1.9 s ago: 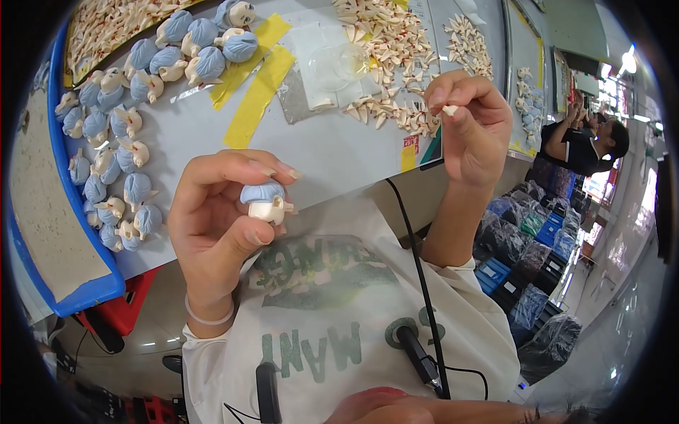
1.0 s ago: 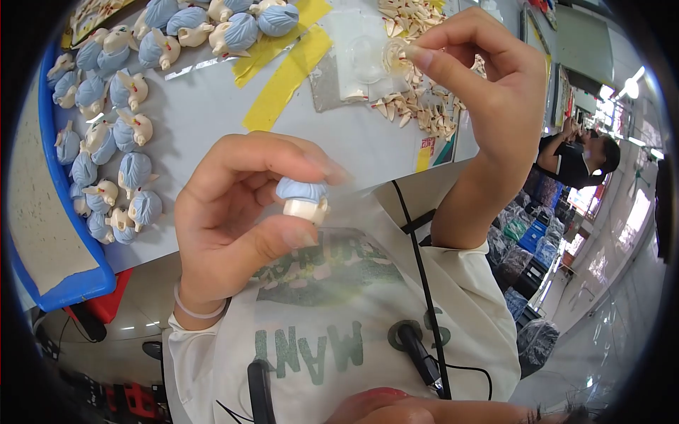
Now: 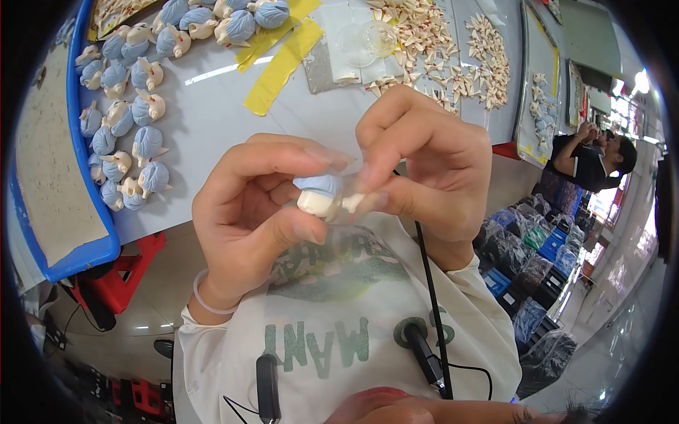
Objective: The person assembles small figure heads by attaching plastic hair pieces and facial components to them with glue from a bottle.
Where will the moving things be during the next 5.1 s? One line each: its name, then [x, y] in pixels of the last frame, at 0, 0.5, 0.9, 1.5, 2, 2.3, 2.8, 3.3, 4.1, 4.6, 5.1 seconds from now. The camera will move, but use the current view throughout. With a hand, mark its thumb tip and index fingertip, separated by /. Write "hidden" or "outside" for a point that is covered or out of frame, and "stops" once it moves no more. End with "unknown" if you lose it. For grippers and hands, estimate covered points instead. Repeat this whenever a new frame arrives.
blue-haired figure head: [319, 196] [329, 207] [327, 206] [272, 142] [237, 129] stops
blue-haired figure head: hidden hidden hidden hidden hidden hidden [178, 216] [343, 214] [345, 224] [280, 188] [262, 184]
small cream pointed ear piece: [353, 201] [355, 214] [350, 214] [436, 163] [432, 156] [434, 158] [431, 144] [385, 216] hidden hidden hidden
small cream pointed ear piece: hidden hidden hidden hidden hidden hidden hidden hidden hidden [421, 71] [469, 74]
left hand: [323, 241]/[306, 157] [327, 252]/[321, 169] [323, 247]/[323, 169] [286, 163]/[259, 117] [39, 162]/[31, 140] unknown
right hand: [356, 205]/[370, 181] [370, 207]/[372, 192] [370, 200]/[372, 196] [434, 168]/[429, 150] [433, 160]/[436, 147] [437, 163]/[443, 148] [432, 153]/[442, 134] [391, 211]/[408, 195] [381, 222]/[383, 221] [435, 76]/[439, 70] [476, 80]/[482, 66]

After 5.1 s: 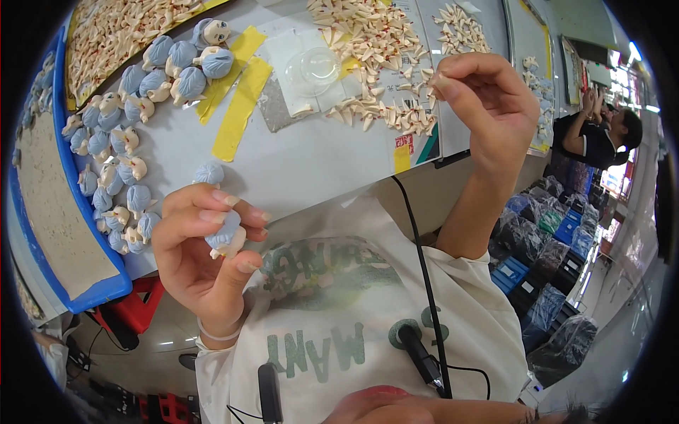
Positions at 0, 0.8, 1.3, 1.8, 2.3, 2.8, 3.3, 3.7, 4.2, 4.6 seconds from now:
blue-haired figure head: [209, 175] [209, 175] [209, 175] [209, 175] [209, 175] [209, 175] [209, 175] [209, 175] [209, 175] [203, 191]
blue-haired figure head: [226, 235] [232, 239] [236, 234] [263, 230] [282, 235] [310, 238] [319, 240] [327, 239] [544, 120] hidden
small cream pointed ear piece: [434, 79] [322, 68] [320, 57] [292, 231] [304, 238] [336, 235] [339, 243] [350, 232] hidden hidden
left hand: [262, 266]/[208, 216] [267, 286]/[229, 230] [257, 287]/[221, 211] [263, 271]/[242, 196] [281, 271]/[266, 198] [320, 282]/[293, 206] [327, 278]/[301, 212] [341, 266]/[313, 220] [191, 213]/[190, 179] [204, 198]/[195, 182]
right hand: [442, 85]/[448, 68] [342, 53]/[338, 38] [350, 41]/[347, 32] [304, 233]/[310, 213] [308, 256]/[327, 225] [351, 249]/[358, 207] [337, 241]/[350, 230] [348, 260]/[348, 195] [533, 117]/[548, 109] [458, 87]/[456, 75]

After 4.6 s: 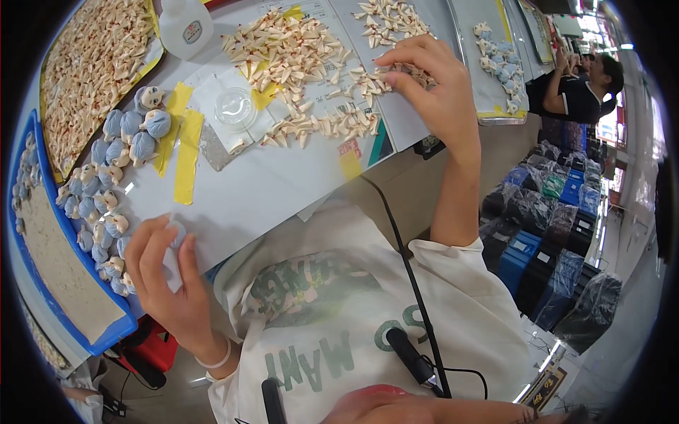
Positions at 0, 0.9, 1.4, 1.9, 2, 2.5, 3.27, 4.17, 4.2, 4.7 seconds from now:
blue-haired figure head: [174, 234] [191, 251] [192, 250] [198, 250] [198, 250] [197, 249] [201, 246] [200, 248] [200, 249] [192, 266]
small cream pointed ear piece: hidden hidden hidden hidden hidden hidden hidden [359, 76] [358, 75] [467, 102]
left hand: [179, 239]/[166, 228] [212, 256]/[186, 249] [212, 254]/[185, 249] [216, 254]/[192, 248] unknown
right hand: [396, 77]/[392, 65] [422, 54]/[424, 48] [432, 60]/[427, 48] [422, 72]/[421, 65] [414, 81]/[415, 74] [420, 80]/[421, 74] [401, 89]/[396, 81] [374, 80]/[374, 70] [375, 79]/[375, 70] [476, 111]/[467, 95]

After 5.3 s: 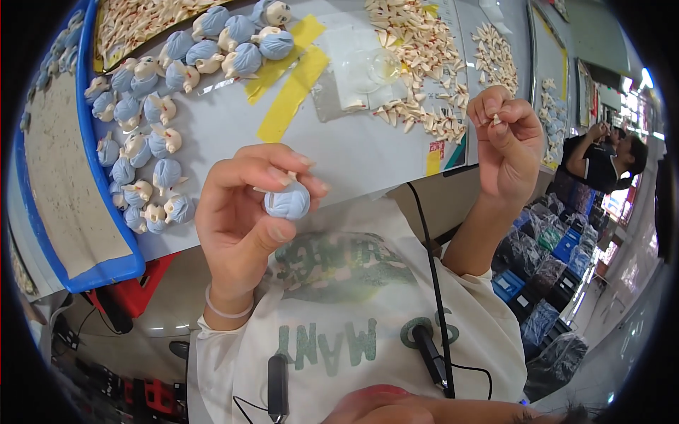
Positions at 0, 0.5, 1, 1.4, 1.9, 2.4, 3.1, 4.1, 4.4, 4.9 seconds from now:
blue-haired figure head: [286, 201] [276, 204] [293, 200] [297, 191] [321, 215] [341, 241] [350, 248] [549, 123] hidden hidden
blue-haired figure head: hidden hidden hidden hidden [156, 220] [156, 220] [156, 220] [156, 220] [172, 199] [177, 181]
small cream pointed ear piece: [495, 120] [438, 70] [392, 61] [389, 69] [351, 225] [364, 242] hidden hidden hidden hidden
left hand: [289, 237]/[273, 173] [305, 250]/[275, 172] [312, 242]/[297, 169] [306, 235]/[294, 158] [316, 258]/[306, 173] [335, 275]/[327, 207] [359, 271]/[337, 229] [157, 247]/[145, 214] [179, 196]/[169, 170] [194, 175]/[174, 150]
right hand: [493, 132]/[502, 114] [450, 76]/[465, 53] [418, 55]/[410, 43] [416, 59]/[416, 55] [367, 214]/[416, 203] [382, 242]/[436, 234] [366, 237]/[386, 225] [545, 123]/[551, 112] [509, 110]/[513, 92] [467, 94]/[470, 91]

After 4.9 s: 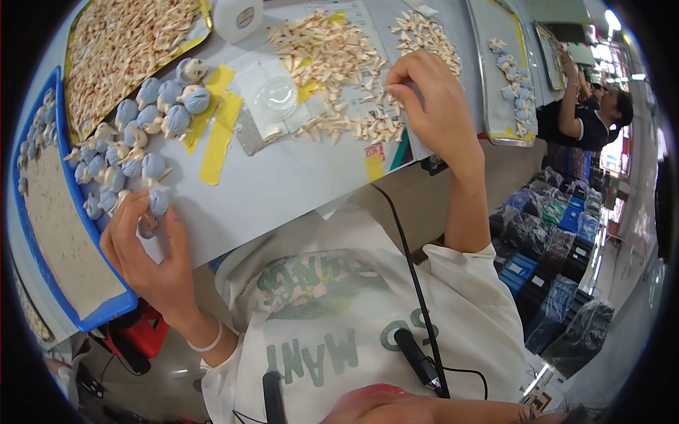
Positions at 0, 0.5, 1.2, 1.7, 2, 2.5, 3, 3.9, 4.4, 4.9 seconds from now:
blue-haired figure head: [147, 224] [212, 243] [223, 213] [225, 216] [226, 217] [227, 219] [225, 225] [217, 225] [216, 224] [240, 234]
small cream pointed ear piece: hidden hidden hidden [342, 132] [370, 115] [390, 101] [281, 82] [284, 80] [271, 213] [273, 238]
left hand: [163, 217]/[141, 199] [224, 273]/[211, 227] [238, 233]/[232, 196] unknown
right hand: [399, 88]/[401, 85] [417, 85]/[408, 76] [371, 129]/[366, 115] [353, 137]/[356, 124] [377, 116]/[380, 106] [388, 108]/[391, 92] [278, 71]/[291, 60] [291, 75]/[299, 66] [275, 219]/[281, 179] [275, 251]/[285, 218]

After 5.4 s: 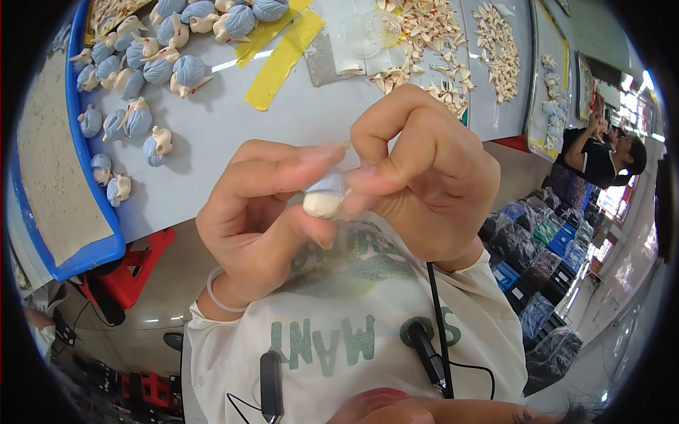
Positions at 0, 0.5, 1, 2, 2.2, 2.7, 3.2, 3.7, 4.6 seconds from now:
blue-haired figure head: [325, 195] [349, 183] [560, 128] hidden hidden hidden hidden hidden hidden
blue-haired figure head: [158, 146] [158, 146] [158, 146] [273, 159] [286, 146] [275, 133] [277, 131] [297, 141] [349, 202]
small cream pointed ear piece: [348, 192] [374, 173] hidden hidden hidden hidden hidden hidden hidden
small cream pointed ear piece: hidden hidden hidden hidden hidden [406, 17] [398, 29] [378, 134] [365, 201]
left hand: [331, 243]/[307, 165] [359, 226]/[334, 159] [149, 175]/[141, 142] [280, 193]/[243, 142] [295, 191]/[260, 134] [300, 205]/[276, 126] [295, 199]/[287, 120] [311, 204]/[297, 121] [347, 249]/[322, 166]
right hand: [333, 205]/[371, 185] [374, 243]/[384, 121] [552, 116]/[564, 119] [493, 90]/[491, 80] [500, 88]/[493, 72] [422, 18]/outside [409, 24]/[412, 11] [390, 141]/[404, 104] [351, 218]/[384, 197]

